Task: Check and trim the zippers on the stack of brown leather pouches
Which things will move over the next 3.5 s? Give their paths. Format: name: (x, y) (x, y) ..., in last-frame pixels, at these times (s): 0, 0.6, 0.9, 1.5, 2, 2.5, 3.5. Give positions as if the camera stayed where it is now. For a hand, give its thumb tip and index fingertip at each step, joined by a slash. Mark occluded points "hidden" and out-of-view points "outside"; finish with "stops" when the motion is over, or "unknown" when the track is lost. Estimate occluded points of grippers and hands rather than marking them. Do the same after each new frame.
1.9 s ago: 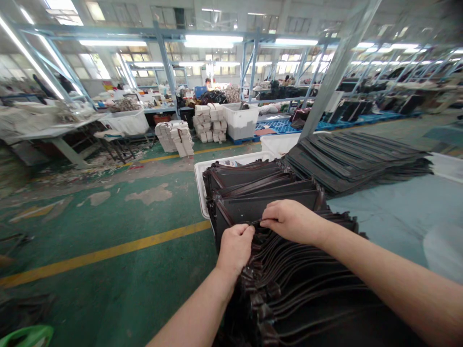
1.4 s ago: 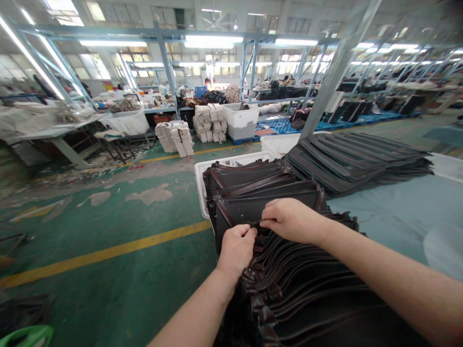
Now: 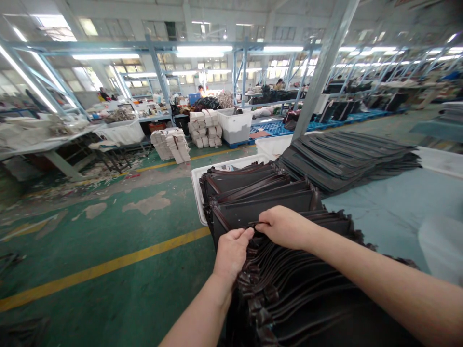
pink thread snips: (255, 225) (259, 222) (261, 223) (259, 223) (256, 224) (266, 182) hidden
right hand: (258, 225)/(267, 233) (262, 224)/(272, 232) (264, 226)/(273, 232) (263, 226)/(271, 232) (258, 225)/(268, 232) (262, 190)/(266, 201) (255, 229)/(259, 231)

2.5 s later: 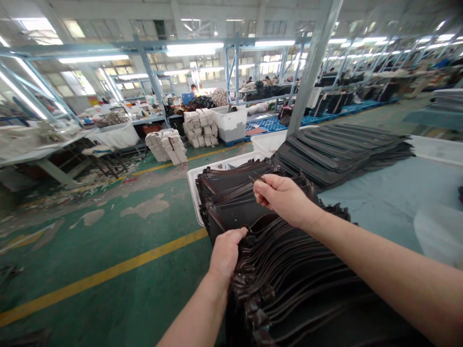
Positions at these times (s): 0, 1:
left hand: (247, 228)/(252, 232) (255, 235)/(255, 246)
right hand: (254, 190)/(259, 202) (249, 230)/(254, 231)

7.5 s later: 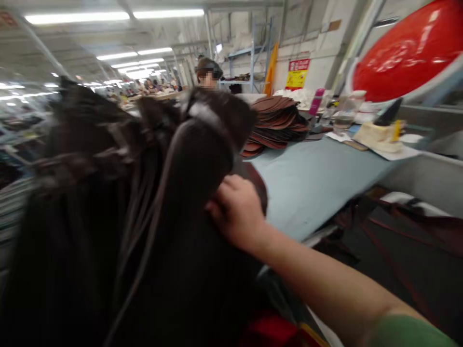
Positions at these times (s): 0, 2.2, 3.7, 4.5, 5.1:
stack of brown leather pouches: (137, 222) (53, 255) stops
right hand: (207, 201)/(218, 201) (65, 283)/(75, 276) (35, 318)/(57, 313) (31, 327)/(60, 317) outside

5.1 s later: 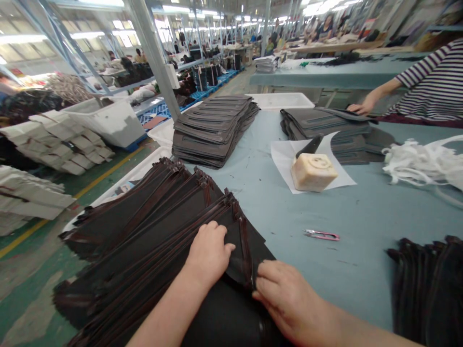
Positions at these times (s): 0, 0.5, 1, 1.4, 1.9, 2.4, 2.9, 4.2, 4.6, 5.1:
pink thread snips: (323, 235) (323, 235) (323, 235) (323, 235) (323, 235) (317, 234) (304, 244) (295, 239) (295, 237) (304, 237)
stack of brown leather pouches: (213, 299) (216, 285) (220, 292) (218, 302) (218, 304) (217, 292) (218, 298) (225, 290) (227, 277) (220, 278)
left hand: (232, 245)/(227, 239) (230, 242)/(229, 231) (248, 260)/(261, 247) (252, 276)/(264, 252) (259, 273)/(272, 259) (261, 267)/(273, 251) (277, 269)/(277, 288) (282, 278)/(282, 298) (277, 243)/(280, 270) (265, 249)/(272, 258)
right hand: (258, 289)/(258, 300) (250, 228)/(247, 224) (261, 248)/(267, 253) (258, 239)/(272, 253) (266, 245)/(272, 258) (319, 237)/(316, 233) (310, 257)/(311, 260) (293, 239)/(303, 254) (294, 242)/(292, 242) (266, 247)/(272, 255)

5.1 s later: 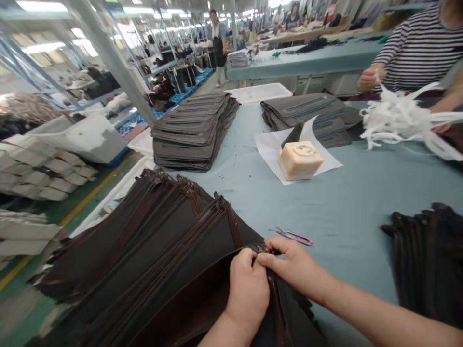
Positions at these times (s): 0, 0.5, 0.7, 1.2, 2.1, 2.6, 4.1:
stack of brown leather pouches: (213, 301) (212, 292) (212, 291) (208, 299) (208, 309) (207, 300) (206, 290)
left hand: (259, 255)/(268, 263) (216, 228)/(213, 224) (217, 232)/(215, 229) (235, 259)/(241, 256) (243, 260)/(249, 245) (242, 254)/(249, 246) (231, 231)/(234, 249)
right hand: (259, 254)/(267, 261) (239, 222)/(246, 230) (228, 213)/(227, 213) (245, 237)/(249, 234) (236, 226)/(245, 244) (246, 244)/(244, 246) (270, 221)/(267, 217)

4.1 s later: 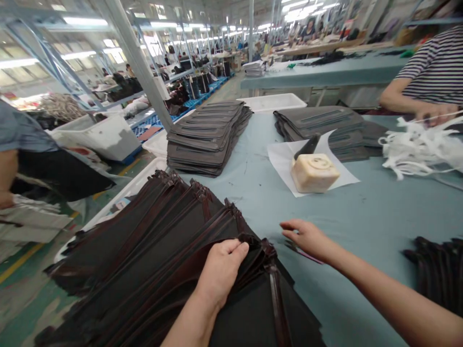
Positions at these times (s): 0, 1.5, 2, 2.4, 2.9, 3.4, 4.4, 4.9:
pink thread snips: (304, 253) (289, 262) (288, 261) (287, 263) (282, 260) (304, 245) (313, 249) (313, 249)
stack of brown leather pouches: (221, 299) (222, 313) (222, 313) (222, 313) (224, 313) (228, 308) (208, 257) (208, 260)
left hand: (247, 240)/(249, 259) (264, 262)/(263, 282) (265, 264)/(263, 283) (265, 264)/(265, 283) (269, 267)/(272, 286) (257, 245)/(263, 266) unknown
right hand: (283, 234)/(279, 229) (300, 266)/(293, 271) (299, 266)/(294, 272) (302, 267)/(295, 274) (292, 251)/(283, 254) (307, 241)/(305, 236) (254, 253)/(260, 253) unknown

